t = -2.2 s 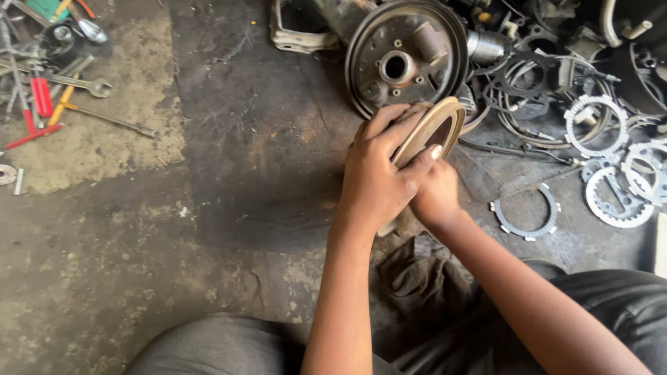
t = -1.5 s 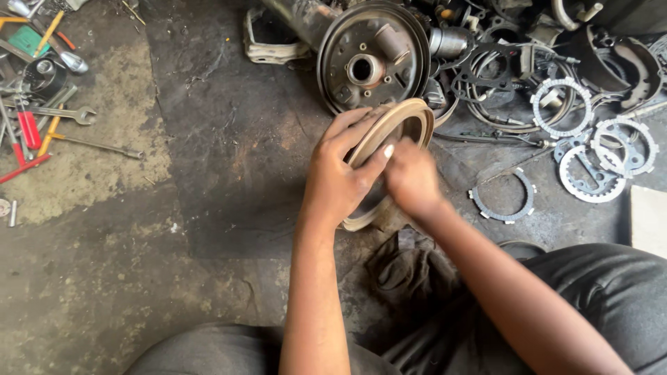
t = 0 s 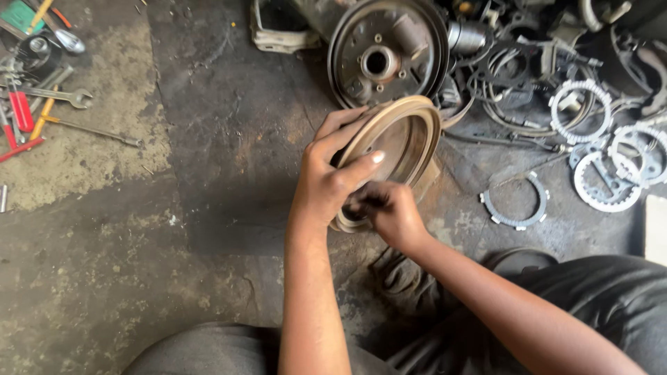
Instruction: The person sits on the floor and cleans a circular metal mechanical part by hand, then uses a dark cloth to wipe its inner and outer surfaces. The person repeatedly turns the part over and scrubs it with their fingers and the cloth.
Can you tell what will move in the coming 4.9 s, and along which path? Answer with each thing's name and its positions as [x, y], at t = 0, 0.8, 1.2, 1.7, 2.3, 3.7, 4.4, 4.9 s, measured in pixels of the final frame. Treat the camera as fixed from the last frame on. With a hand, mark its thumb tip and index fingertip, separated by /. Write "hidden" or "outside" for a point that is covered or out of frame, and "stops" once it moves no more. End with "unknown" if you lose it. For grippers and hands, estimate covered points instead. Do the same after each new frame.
rusty metal brake drum: [384, 162] [389, 164] [390, 163] [376, 154] [383, 158] [393, 152] [398, 162] [380, 158]
small brown sandpaper piece: [356, 206] [397, 137] [409, 140] [387, 152] [366, 207] hidden hidden [386, 174]
left hand: [376, 155]/[375, 114] [381, 153]/[379, 115] [378, 149]/[377, 116] [362, 139]/[359, 111] [379, 145]/[377, 106] [420, 142]/[410, 104] [405, 129]/[404, 107] [358, 123]/[365, 110]
right hand: [358, 208]/[358, 201] [400, 162]/[388, 146] [400, 156]/[396, 150] [379, 160]/[373, 153] [375, 215]/[364, 203] [408, 174]/[400, 162] [411, 115]/[404, 108] [397, 185]/[381, 184]

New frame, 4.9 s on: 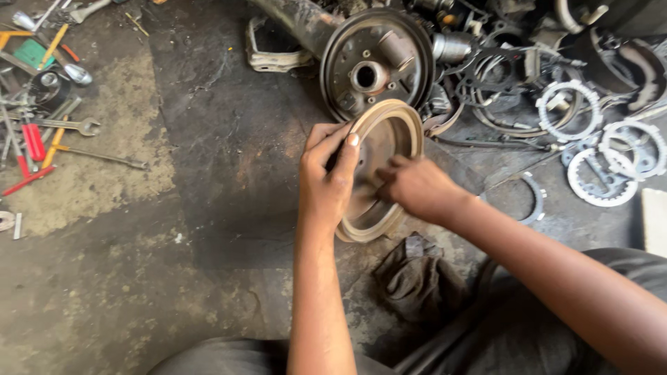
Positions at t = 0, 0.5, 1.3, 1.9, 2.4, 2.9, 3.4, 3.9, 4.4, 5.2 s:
rusty metal brake drum: [375, 170] [380, 172] [408, 167] [428, 172] [424, 166] [422, 168] [404, 181] [390, 164] [396, 170] [385, 170]
small brown sandpaper piece: [381, 185] hidden hidden hidden hidden hidden [445, 138] hidden hidden [438, 123]
left hand: [353, 138]/[359, 125] [371, 141]/[371, 123] [408, 152]/[406, 133] [436, 150]/[437, 126] [439, 157]/[445, 137] [424, 143]/[432, 122] [399, 143]/[404, 126] [383, 128]/[389, 111] [391, 139]/[401, 127] [374, 139]/[385, 120]
right hand: [393, 195]/[377, 195] [405, 188]/[407, 190] [412, 148]/[408, 136] [397, 206]/[394, 195] [468, 159]/[464, 150] [386, 202]/[385, 198] [449, 122]/[451, 121] [399, 127]/[392, 122] [417, 181]/[406, 176] [443, 110]/[451, 110]

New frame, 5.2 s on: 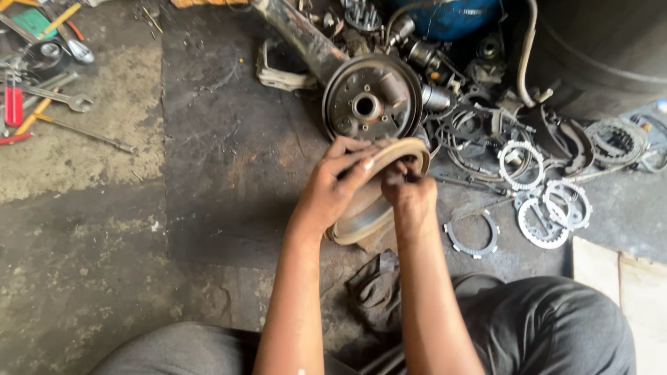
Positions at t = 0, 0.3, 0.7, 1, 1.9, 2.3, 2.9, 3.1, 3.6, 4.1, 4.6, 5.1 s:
rusty metal brake drum: [374, 190] [371, 191] [372, 181] [375, 190] [389, 191] [381, 186] [383, 192] [384, 191] [373, 188] [379, 194] [381, 183] [376, 194]
small brown sandpaper piece: [406, 167] [406, 165] [343, 220] [365, 208] [414, 178] [356, 222] hidden hidden hidden hidden hidden [394, 183]
left hand: [369, 163]/[378, 150] [370, 163]/[377, 151] [358, 148]/[368, 143] [371, 158]/[378, 148] [396, 170]/[399, 158] [369, 157]/[373, 147] [383, 164]/[388, 152] [381, 164]/[386, 153] [363, 155]/[368, 147] [375, 160]/[379, 149] [379, 156]/[384, 143] [373, 157]/[377, 149]
right hand: [411, 157]/[418, 158] [412, 138]/[414, 137] [346, 218]/[341, 214] [406, 178]/[404, 170] [418, 166]/[424, 171] [362, 223]/[352, 213] [379, 225]/[370, 219] [367, 194]/[359, 187] [368, 165]/[358, 167] [411, 181]/[396, 167] [370, 225]/[367, 217] [415, 175]/[407, 183]

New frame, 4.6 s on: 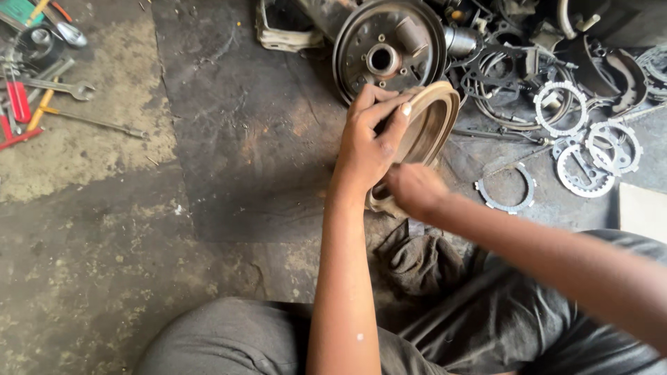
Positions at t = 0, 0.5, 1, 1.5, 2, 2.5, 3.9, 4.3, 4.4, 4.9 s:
rusty metal brake drum: [413, 141] [406, 154] [398, 151] [408, 146] [423, 147] [435, 143] [420, 154] stops
small brown sandpaper piece: hidden [425, 141] [470, 143] [443, 150] hidden hidden hidden hidden hidden hidden
left hand: [409, 110]/[414, 95] [402, 111]/[406, 103] [388, 125]/[386, 107] [400, 121]/[397, 103] [427, 130]/[428, 106] [444, 133]/[442, 104] [418, 127]/[416, 103] [420, 131]/[420, 105] [419, 132]/[418, 103] [415, 131]/[410, 104]
right hand: [398, 188]/[394, 180] [448, 130]/[439, 140] [487, 140]/[477, 138] [445, 160]/[439, 146] [421, 177]/[416, 163] [411, 196]/[405, 189] [432, 150]/[433, 147] [408, 133]/[400, 136] [432, 112]/[431, 110] [439, 171]/[411, 166]

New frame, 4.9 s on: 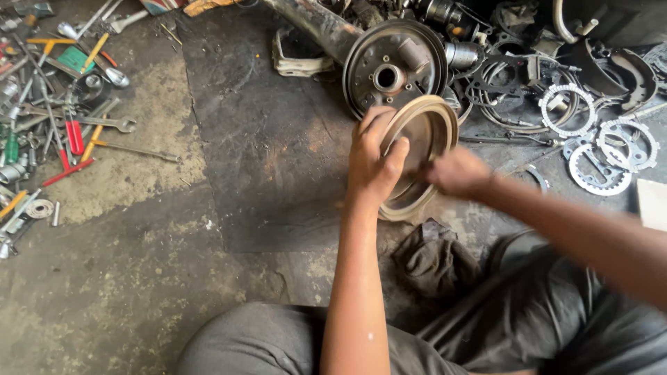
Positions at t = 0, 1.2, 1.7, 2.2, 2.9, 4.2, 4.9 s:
rusty metal brake drum: [413, 157] [470, 152] [429, 165] [411, 163] [412, 151] [400, 160] [393, 153]
small brown sandpaper piece: hidden hidden [510, 160] hidden hidden [495, 160] [495, 160]
left hand: [403, 139]/[398, 115] [475, 160]/[483, 130] [423, 144]/[423, 122] [358, 128]/[382, 133] [308, 156]/[332, 155] [292, 146]/[312, 171] [362, 143]/[358, 136]
right hand: [436, 176]/[409, 172] [423, 169]/[419, 153] [504, 169]/[497, 160] [448, 162]/[440, 140] [459, 141]/[477, 128] [441, 149]/[446, 137] [430, 149]/[434, 131]

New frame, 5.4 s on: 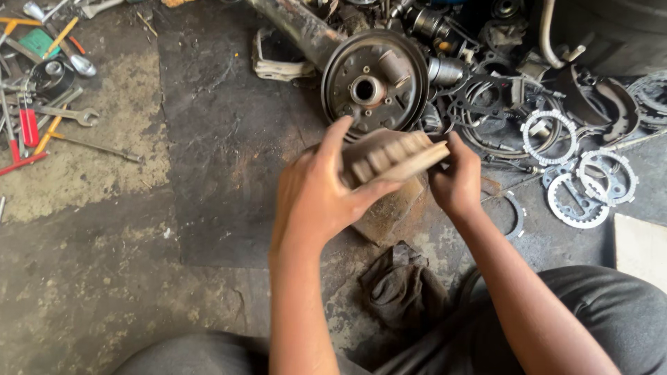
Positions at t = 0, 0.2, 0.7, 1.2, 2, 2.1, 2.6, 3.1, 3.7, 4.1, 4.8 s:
rusty metal brake drum: [388, 167] [410, 199] [385, 174] [392, 174] [384, 163] [384, 164] [361, 177] [357, 174] [367, 170] [384, 162] [383, 164]
dark cloth rag: [403, 285] [403, 285] [403, 285] [403, 285] [422, 243] [425, 249] [424, 251] [415, 257] [399, 228] [393, 246] [406, 227]
left hand: [395, 186]/[348, 127] [453, 192]/[407, 142] [428, 180]/[361, 122] [430, 190]/[371, 143] [408, 164]/[372, 135] [408, 162]/[373, 134] [383, 157]/[345, 129] [378, 157]/[340, 129] [370, 184]/[359, 129] [384, 184]/[380, 132] [381, 186]/[376, 131]
right hand: [429, 157]/[431, 149] [433, 149]/[425, 137] [414, 172]/[422, 148] [399, 247]/[415, 239] [420, 183]/[414, 184] [425, 175]/[427, 171] [437, 202]/[439, 198] [384, 219]/[387, 200] [388, 198]/[378, 179] [349, 216]/[339, 207] [382, 198]/[388, 189]

